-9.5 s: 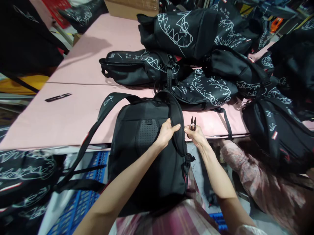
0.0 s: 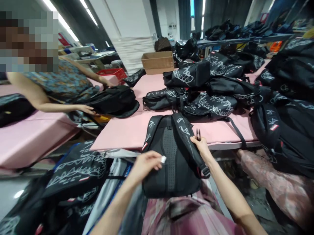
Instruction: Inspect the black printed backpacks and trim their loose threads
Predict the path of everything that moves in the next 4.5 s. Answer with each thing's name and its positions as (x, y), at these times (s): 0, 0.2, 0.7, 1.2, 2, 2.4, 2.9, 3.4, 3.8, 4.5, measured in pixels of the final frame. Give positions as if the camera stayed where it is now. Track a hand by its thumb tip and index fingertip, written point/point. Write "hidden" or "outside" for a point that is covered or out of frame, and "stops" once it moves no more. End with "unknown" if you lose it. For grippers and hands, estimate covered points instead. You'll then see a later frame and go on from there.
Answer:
black backpack with white scribbles: (172, 155) (169, 153) (168, 153) (169, 151) (169, 147) (171, 149) (174, 150) (180, 155) (174, 156) (177, 153)
small black thread snips: (198, 135) (200, 138) (198, 138) (199, 136) (198, 165) (209, 176) (203, 193) (224, 191) (214, 183) (204, 175)
small white tag: (163, 159) (121, 148) hidden hidden hidden hidden hidden hidden hidden hidden
left hand: (160, 159)/(160, 159) (124, 150)/(124, 150) (138, 145)/(140, 145) unknown
right hand: (191, 139)/(193, 141) (191, 141)/(193, 141) (189, 141)/(192, 141) (191, 139)/(193, 141) (197, 162)/(195, 163) (204, 175)/(205, 175) (198, 194)/(202, 194) (212, 191)/(214, 195) (195, 183)/(193, 181) (202, 173)/(201, 170)

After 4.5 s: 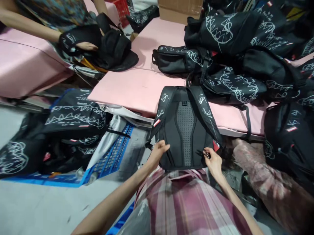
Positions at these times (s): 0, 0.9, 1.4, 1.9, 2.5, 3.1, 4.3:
small black thread snips: (207, 154) (169, 123) hidden hidden (192, 115) (197, 123) hidden
left hand: (172, 149)/(171, 147) (161, 123)/(162, 125) (155, 122)/(156, 125) (179, 105)/(183, 101) (186, 102)/(180, 103) (187, 111)/(189, 113) (183, 105)/(185, 108)
right hand: (206, 153)/(204, 149) (173, 125)/(173, 122) (169, 122)/(170, 124) (189, 94)/(186, 95) (193, 109)/(193, 111) (196, 118)/(195, 121) (190, 104)/(190, 104)

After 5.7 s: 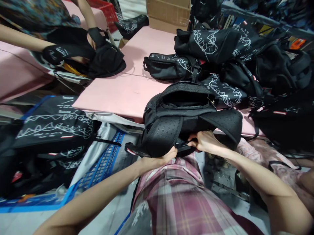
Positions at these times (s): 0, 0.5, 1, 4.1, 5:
black backpack with white scribbles: (184, 121) (185, 123) (186, 127) hidden hidden
black backpack with white scribbles: (206, 44) (206, 44) (206, 44) (206, 44) (159, 135)
small black thread snips: hidden hidden hidden (208, 36) (199, 148)
right hand: (190, 143)/(188, 141) (190, 144)/(189, 142) (192, 149)/(190, 146) (199, 38)/(197, 44) (195, 147)/(193, 143)

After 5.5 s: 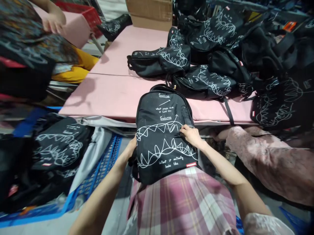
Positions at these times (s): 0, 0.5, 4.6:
black backpack with white scribbles: (165, 135) (171, 125) (161, 122)
small black thread snips: (182, 134) (206, 138) (199, 106)
right hand: (184, 133)/(179, 131) (198, 141)/(198, 140) (189, 120)/(184, 121)

